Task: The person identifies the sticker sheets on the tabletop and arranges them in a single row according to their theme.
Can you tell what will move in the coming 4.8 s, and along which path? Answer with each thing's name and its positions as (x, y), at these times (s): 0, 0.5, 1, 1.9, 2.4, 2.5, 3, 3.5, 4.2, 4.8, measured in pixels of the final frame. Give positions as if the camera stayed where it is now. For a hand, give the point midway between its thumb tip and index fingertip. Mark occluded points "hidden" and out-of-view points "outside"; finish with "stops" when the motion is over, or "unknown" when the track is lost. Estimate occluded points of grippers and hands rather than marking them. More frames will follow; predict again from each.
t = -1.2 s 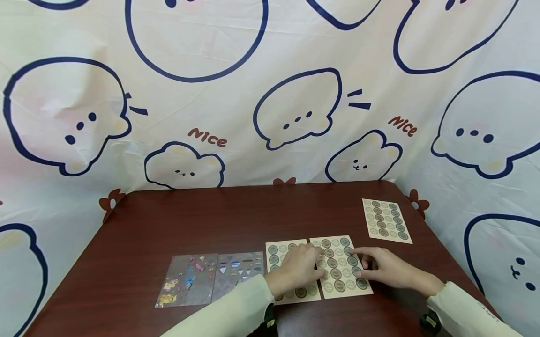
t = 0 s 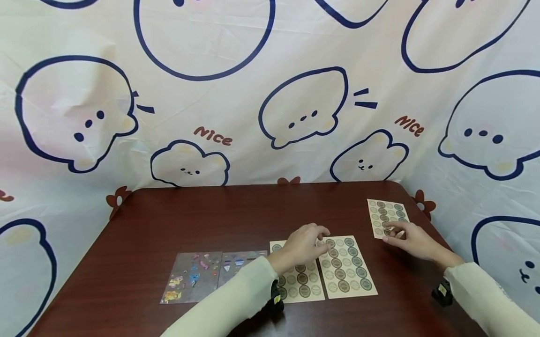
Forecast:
cream sheet of round stickers: (391, 220) (391, 220) (388, 220) (361, 214) (339, 212) (335, 212) (321, 213) (313, 213) stops
left hand: (325, 240) (329, 239) (328, 237) (310, 226) (303, 221) (302, 220) (295, 214) stops
right hand: (377, 231) (396, 224) (395, 225) (367, 218) (345, 214) (341, 214) (326, 215) (317, 213) stops

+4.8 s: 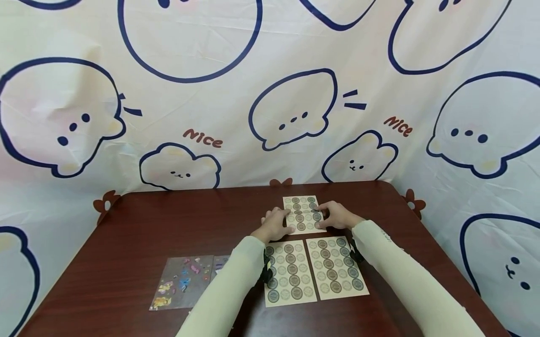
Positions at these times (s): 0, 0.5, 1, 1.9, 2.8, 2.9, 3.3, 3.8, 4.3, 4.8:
cream sheet of round stickers: (304, 214) (304, 215) (304, 215) (305, 214) (307, 216) (307, 215) (309, 215) (313, 217) (320, 220) (326, 225)
left hand: (288, 219) (288, 218) (289, 219) (290, 215) (291, 215) (292, 215) (294, 214) (296, 217) (302, 221) (310, 227)
right hand: (309, 217) (309, 216) (310, 216) (310, 213) (313, 213) (314, 213) (316, 213) (320, 214) (327, 217) (335, 222)

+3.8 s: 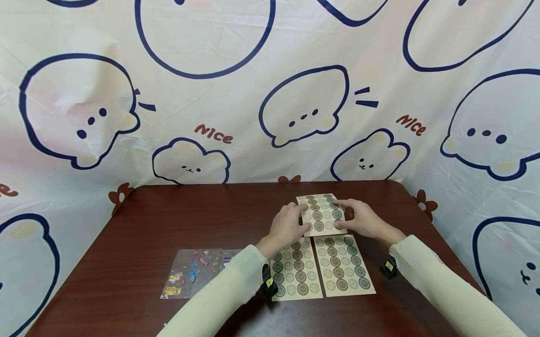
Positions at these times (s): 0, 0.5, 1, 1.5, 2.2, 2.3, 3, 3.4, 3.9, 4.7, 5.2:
cream sheet of round stickers: (321, 214) (328, 218) (335, 223) (340, 228) (351, 233) (353, 235) (365, 241) (371, 244) (380, 250) (390, 258) (390, 260)
left hand: (304, 214) (310, 219) (317, 225) (323, 230) (334, 236) (335, 237) (345, 244) (351, 248) (360, 253) (370, 260) (371, 261)
right hand: (328, 212) (335, 215) (343, 221) (349, 225) (360, 231) (362, 233) (372, 238) (379, 242) (386, 247) (396, 253) (395, 260)

